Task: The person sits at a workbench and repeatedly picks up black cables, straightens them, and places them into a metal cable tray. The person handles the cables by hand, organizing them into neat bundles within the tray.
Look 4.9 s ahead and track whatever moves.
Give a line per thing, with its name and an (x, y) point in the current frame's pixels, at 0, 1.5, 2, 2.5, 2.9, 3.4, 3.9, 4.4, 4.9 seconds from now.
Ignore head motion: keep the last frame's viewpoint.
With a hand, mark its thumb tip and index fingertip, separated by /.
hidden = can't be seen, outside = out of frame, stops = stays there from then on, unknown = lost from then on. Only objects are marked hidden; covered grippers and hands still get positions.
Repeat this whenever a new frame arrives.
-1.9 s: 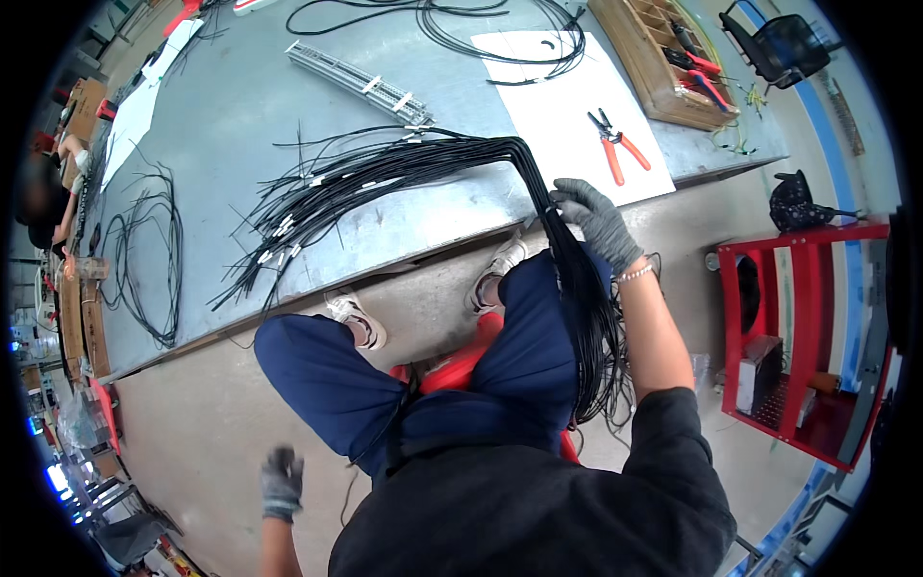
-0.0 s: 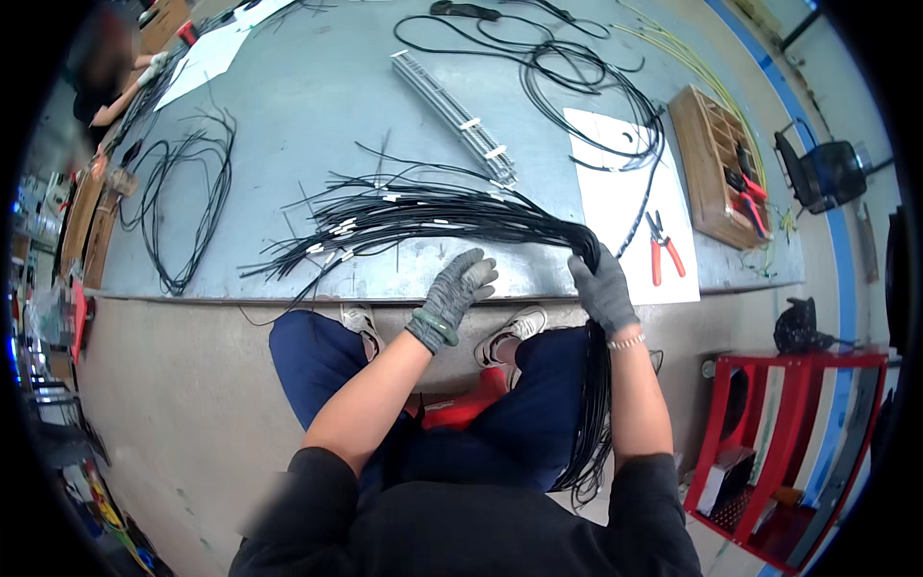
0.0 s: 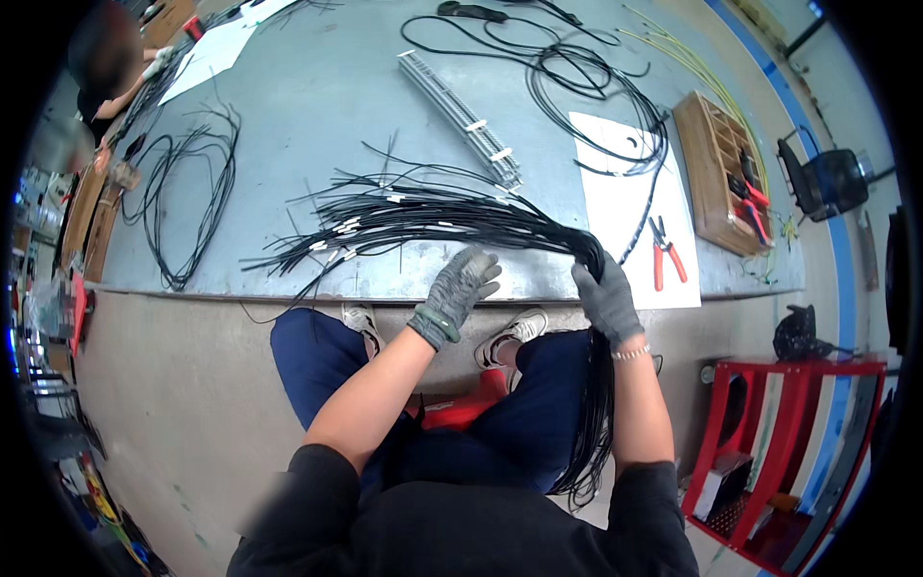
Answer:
bundle of black cables with white labels: (526, 228) (474, 263) (483, 254) (491, 252) (483, 250) (489, 256) (498, 253) (511, 250) (519, 255)
left hand: (479, 257)/(487, 248) (352, 279)/(342, 258) (352, 267)/(345, 249) (387, 235)/(384, 217) (403, 268)/(400, 242) (407, 263)/(401, 237) (422, 226)/(431, 204) (427, 220)/(432, 204) (412, 227)/(422, 213)
right hand: (579, 266)/(584, 262) (562, 299)/(567, 312) (577, 284)/(568, 295) (572, 247)/(572, 247) (489, 232)/(525, 218) (505, 213)/(514, 208) (506, 219)/(516, 213) (513, 218)/(525, 211) (516, 190)/(517, 198)

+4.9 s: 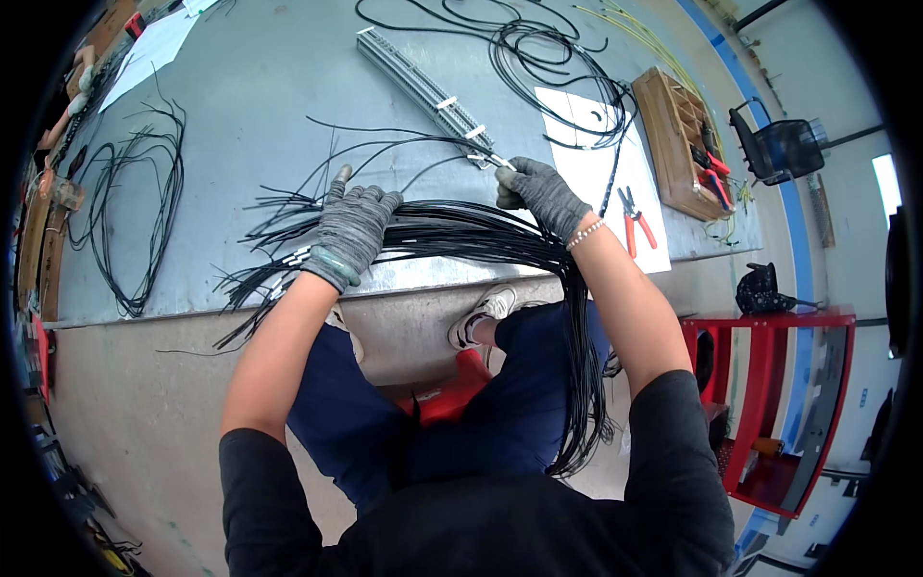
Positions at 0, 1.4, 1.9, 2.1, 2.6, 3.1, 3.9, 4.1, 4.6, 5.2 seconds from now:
bundle of black cables with white labels: (498, 235) (514, 251) (518, 253) (515, 253) (490, 247) (476, 219) (475, 203) (477, 207) (491, 206) (490, 206)
left hand: (382, 215)/(391, 200) (470, 215)/(453, 174) (456, 151)/(457, 154) (449, 170)/(442, 193) (320, 204)/(323, 194) (333, 254)/(322, 219) (353, 192)/(349, 183) (351, 177)/(346, 170) (347, 191)/(344, 181) (357, 254)/(356, 235)
right hand: (494, 169)/(492, 177) (515, 162)/(503, 164) (554, 222)/(559, 194) (570, 292)/(594, 257) (550, 266)/(562, 241) (557, 214)/(560, 201) (560, 217)/(571, 197) (565, 214)/(579, 192) (555, 214)/(578, 188) (544, 248)/(548, 226)

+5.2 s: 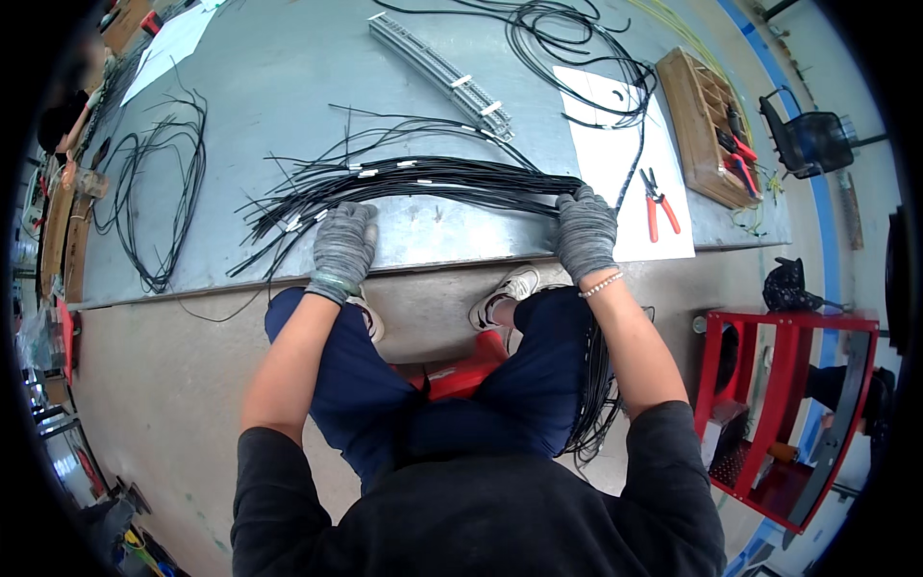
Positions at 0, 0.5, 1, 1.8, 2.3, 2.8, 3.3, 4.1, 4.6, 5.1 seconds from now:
bundle of black cables with white labels: (505, 183) (493, 186) (474, 184) (460, 188) (478, 186) (485, 181) (496, 188) (504, 180) (509, 137) (500, 142)
long gray metal cable tray: (444, 72) (444, 72) (444, 72) (444, 72) (444, 72) (431, 60) (430, 35) (427, 257) (417, 204) (432, 205)
left hand: (372, 229)/(372, 211) (335, 222)/(329, 199) (286, 259)/(279, 239) (281, 246)/(276, 238) (313, 256)/(304, 242) (317, 237)/(306, 233) (317, 204)/(302, 200) (315, 215)/(302, 203) (315, 190)/(301, 186) (310, 197)/(304, 187)
right hand: (561, 227)/(566, 205) (525, 236)/(530, 229) (535, 232)/(539, 223) (541, 228)/(539, 210) (537, 231)/(539, 210) (470, 113)/(495, 82) (468, 86)/(496, 75) (521, 256)/(513, 215) (511, 210)/(508, 173) (553, 154)/(565, 123)

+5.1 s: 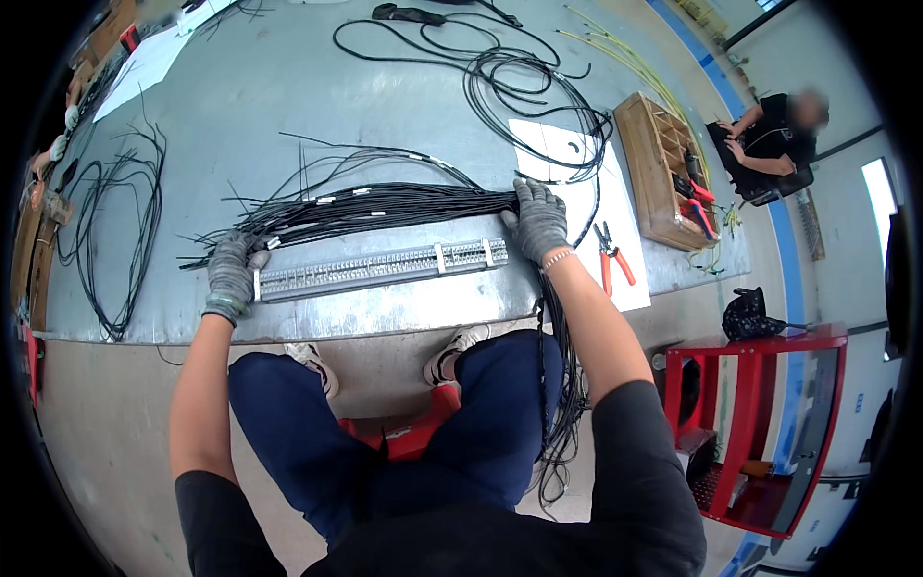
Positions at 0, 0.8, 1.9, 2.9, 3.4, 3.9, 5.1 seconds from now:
bundle of black cables with white labels: (454, 202) (426, 190) (428, 190) (471, 193) (492, 194) (480, 193) (481, 191)
left hand: (264, 254)/(259, 244) (259, 248)/(251, 241) (243, 228)/(249, 221) (225, 222)/(231, 208) (252, 223)/(257, 217) (244, 229)/(247, 224) (253, 194)/(255, 188)
right hand: (508, 213)/(521, 180) (512, 208)/(526, 172) (496, 215)/(491, 199) (521, 196)/(545, 198) (545, 214)/(546, 219) (519, 200)/(530, 202) (515, 227)/(524, 200)

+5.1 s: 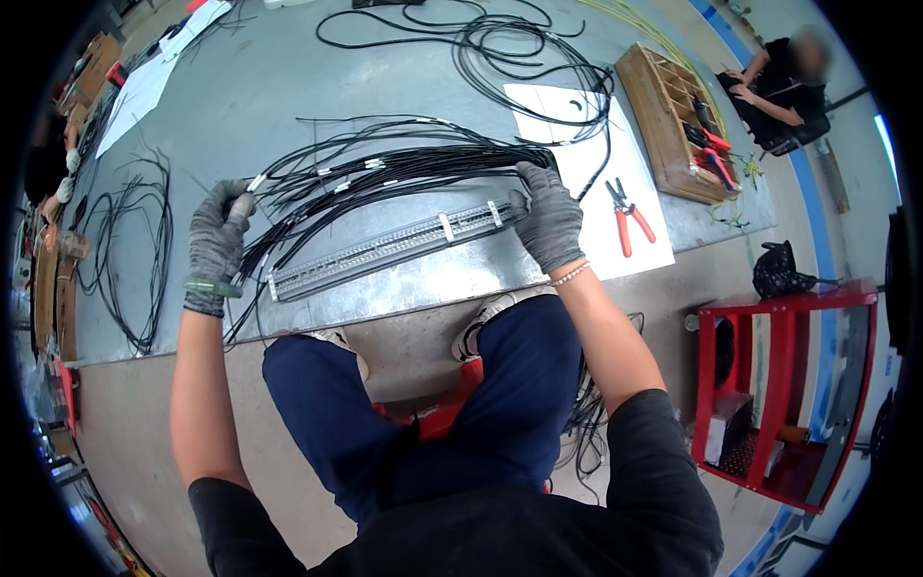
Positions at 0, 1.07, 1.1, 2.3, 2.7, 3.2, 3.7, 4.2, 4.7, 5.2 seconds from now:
bundle of black cables with white labels: (473, 160) (468, 161) (473, 160) (506, 159) (512, 153) (507, 148) (500, 147) (495, 141) (478, 144) (476, 138)
left hand: (249, 197)/(250, 190) (322, 235)/(305, 207) (322, 234)/(305, 205) (297, 235)/(285, 214) (293, 245)/(285, 227) (308, 228)/(295, 224) (330, 230)/(320, 224) (355, 211)/(354, 200) (336, 191)/(338, 165) (330, 215)/(329, 191)
right hand: (517, 193)/(523, 165) (560, 188)/(552, 182) (561, 188)/(552, 183) (567, 259)/(587, 247) (582, 233)/(589, 232) (569, 207)/(577, 213) (563, 207)/(560, 220) (560, 210)/(561, 206) (539, 221)/(540, 202) (549, 218)/(558, 191)

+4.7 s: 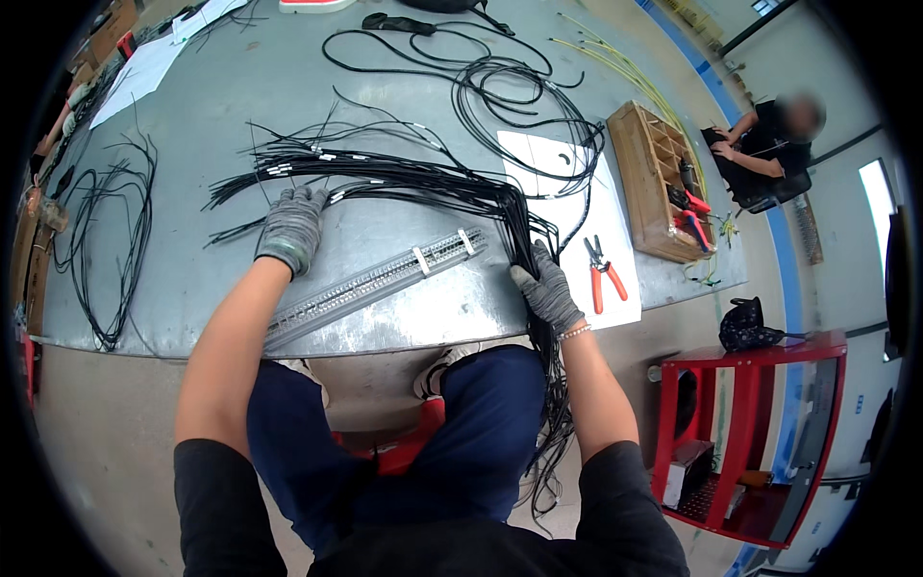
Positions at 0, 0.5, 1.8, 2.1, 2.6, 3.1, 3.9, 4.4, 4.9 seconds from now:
bundle of black cables with white labels: (461, 188) (461, 182) (446, 177) (450, 172) (446, 182) (463, 162) (459, 169) (496, 198) (460, 163)
left hand: (314, 217)/(319, 190) (305, 242)/(307, 216) (274, 168)/(271, 162) (268, 127)/(263, 121) (275, 181)/(263, 169) (266, 135)/(262, 134) (251, 198)/(241, 179) (473, 204)/(520, 132) (318, 155)/(311, 131)
right hand: (513, 270)/(515, 251) (524, 268)/(535, 242) (533, 240)/(536, 231) (526, 251)/(545, 227) (521, 247)/(538, 223) (518, 244)/(545, 217) (502, 201)/(510, 193) (503, 225)/(515, 213) (533, 220)/(542, 211)

